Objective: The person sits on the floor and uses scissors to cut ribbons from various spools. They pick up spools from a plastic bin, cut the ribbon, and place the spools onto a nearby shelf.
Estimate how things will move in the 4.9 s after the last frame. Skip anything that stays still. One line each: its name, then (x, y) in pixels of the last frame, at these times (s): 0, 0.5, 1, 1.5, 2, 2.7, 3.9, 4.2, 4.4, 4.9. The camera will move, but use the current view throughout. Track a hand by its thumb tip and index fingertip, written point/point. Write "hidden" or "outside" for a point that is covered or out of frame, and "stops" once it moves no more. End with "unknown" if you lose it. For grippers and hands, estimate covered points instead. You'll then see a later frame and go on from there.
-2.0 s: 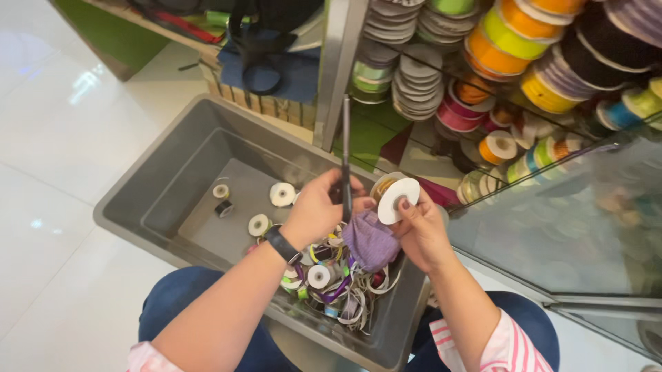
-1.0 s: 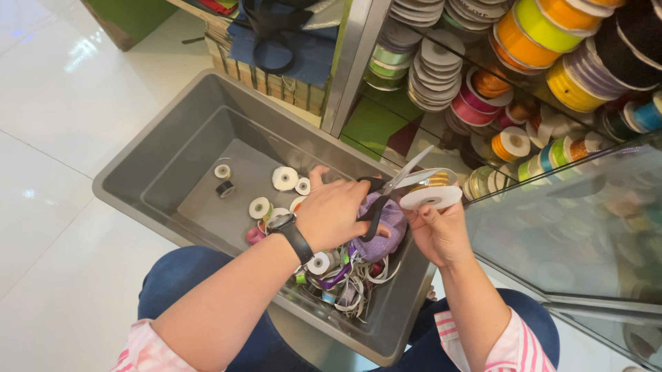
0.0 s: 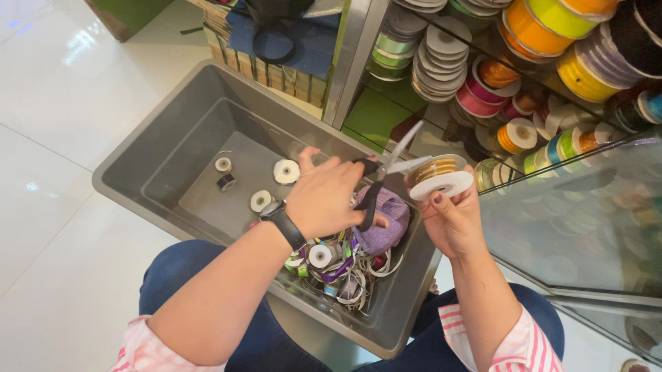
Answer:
black-handled scissors: (382, 173) (385, 183) (384, 182) (380, 181) (378, 184) (372, 191) (374, 198) (374, 199) (374, 201) (374, 182)
white spool of gold ribbon: (439, 178) (427, 183) (428, 183) (421, 188) (414, 194) (408, 204) (411, 215) (412, 218) (410, 217) (412, 195)
left hand: (388, 222)/(368, 168) (383, 235)/(358, 195) (373, 225)/(357, 194) (350, 212)/(350, 186) (342, 208)/(344, 183) (335, 211)/(342, 185) (346, 183)/(348, 183) (342, 187)/(345, 189) (337, 190)/(340, 194) (337, 193)/(347, 181)
right hand: (430, 192)/(446, 172) (418, 197)/(443, 170) (418, 198)/(442, 170) (415, 203)/(438, 175) (405, 213)/(423, 181) (401, 220)/(410, 192) (402, 228)/(405, 206) (401, 227)/(404, 210) (400, 226)/(403, 211) (400, 210)/(413, 188)

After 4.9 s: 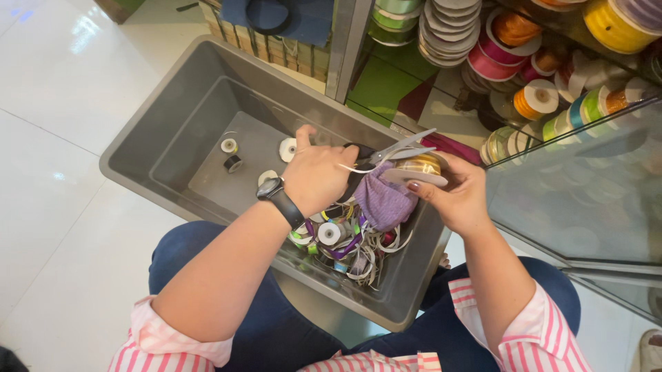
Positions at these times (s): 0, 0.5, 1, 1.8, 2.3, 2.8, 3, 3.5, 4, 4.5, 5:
black-handled scissors: (378, 158) (381, 165) (381, 170) (378, 180) (373, 172) (375, 178) (375, 179) (375, 177) (357, 141) (362, 142) (389, 165)
white spool of gold ribbon: (417, 169) (423, 175) (417, 190) (409, 201) (413, 189) (408, 194) (411, 195) (415, 190) (414, 166) (435, 155) (437, 156)
left hand: (339, 171)/(349, 158) (343, 173)/(353, 161) (345, 170)/(351, 166) (347, 166)/(351, 164) (333, 169)/(339, 171) (339, 191)/(349, 170) (338, 178)/(343, 177) (336, 171)/(340, 178) (399, 178)/(389, 166) (402, 183)/(375, 151) (399, 212)/(369, 182)
right hand: (404, 186)/(418, 161) (409, 191)/(420, 166) (404, 204)/(411, 177) (396, 215)/(399, 201) (398, 202)/(401, 183) (392, 210)/(400, 198) (401, 210)/(410, 200) (403, 192)/(401, 169) (403, 184)/(409, 156) (430, 165)/(435, 145) (431, 164)/(433, 150)

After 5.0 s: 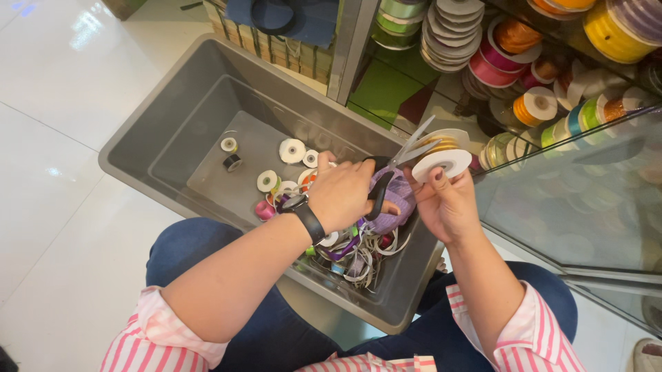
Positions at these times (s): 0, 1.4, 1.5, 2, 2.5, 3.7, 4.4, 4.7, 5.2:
black-handled scissors: (392, 165) (381, 157) (379, 159) (376, 163) (377, 164) (386, 166) (379, 169) stops
white spool of gold ribbon: (440, 157) (419, 168) (412, 171) (404, 179) (409, 185) (428, 170) (413, 184) stops
left hand: (402, 211)/(372, 181) (368, 189)/(358, 153) (374, 198)/(360, 146) (341, 169)/(347, 153) (347, 178)/(342, 168) (384, 207)/(355, 184) (352, 190)/(349, 171) (344, 183)/(347, 166) (350, 181)/(345, 181)
right hand: (434, 164)/(436, 151) (401, 183)/(416, 156) (396, 187)/(410, 158) (393, 193)/(404, 163) (398, 194)/(407, 167) (417, 179)/(418, 169) (387, 196)/(401, 176) (388, 200)/(402, 182) (398, 205)/(405, 187)

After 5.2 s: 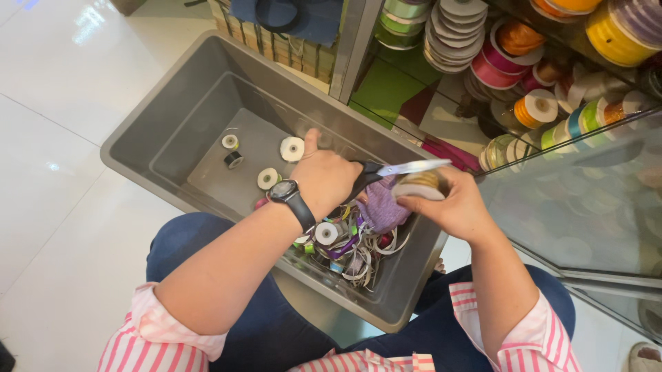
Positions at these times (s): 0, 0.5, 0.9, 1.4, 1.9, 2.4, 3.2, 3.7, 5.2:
black-handled scissors: (385, 170) (360, 126) (390, 164) (394, 161) (393, 161) (388, 163) (377, 170) (381, 161) (381, 169)
white spool of gold ribbon: (419, 186) (420, 175) (450, 161) (438, 162) (434, 166) (428, 170) (417, 184) (430, 171) (419, 185)
left hand: (351, 180)/(347, 179) (400, 172)/(393, 163) (393, 210)/(366, 178) (399, 207)/(367, 182) (398, 209)/(368, 173) (372, 187)/(358, 176) (341, 171)/(342, 169) (344, 174)/(347, 175) (358, 181)/(349, 171)
right hand: (400, 204)/(407, 187) (399, 195)/(409, 165) (444, 164)/(441, 155) (433, 166)/(430, 157) (414, 176)/(429, 157) (407, 180)/(421, 162) (396, 197)/(406, 170) (412, 183)/(426, 162) (397, 194)/(408, 168)

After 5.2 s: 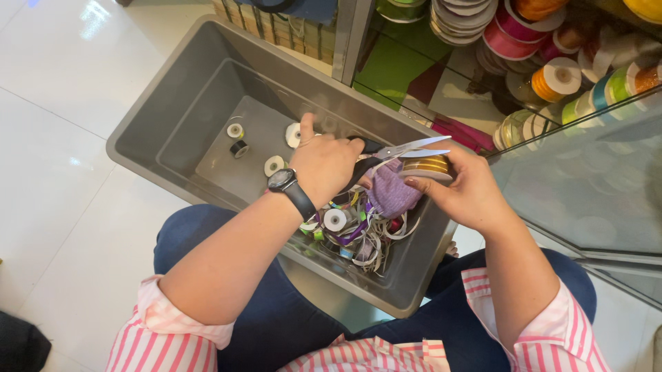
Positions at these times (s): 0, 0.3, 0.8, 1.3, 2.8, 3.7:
black-handled scissors: (386, 153) (386, 158) (388, 149) (392, 155) (348, 94) (336, 75)
white spool of gold ribbon: (425, 168) (426, 173) (427, 160) (429, 171) (444, 132) outside
left hand: (362, 167)/(352, 156) (360, 171)/(349, 154) (374, 186)/(357, 158) (381, 188)/(365, 140) (382, 128)/(379, 117) (370, 102)/(370, 101)
right hand: (402, 179)/(413, 151) (400, 185)/(410, 159) (412, 170)/(421, 148) (405, 184)/(415, 159) (451, 138)/(447, 118) outside

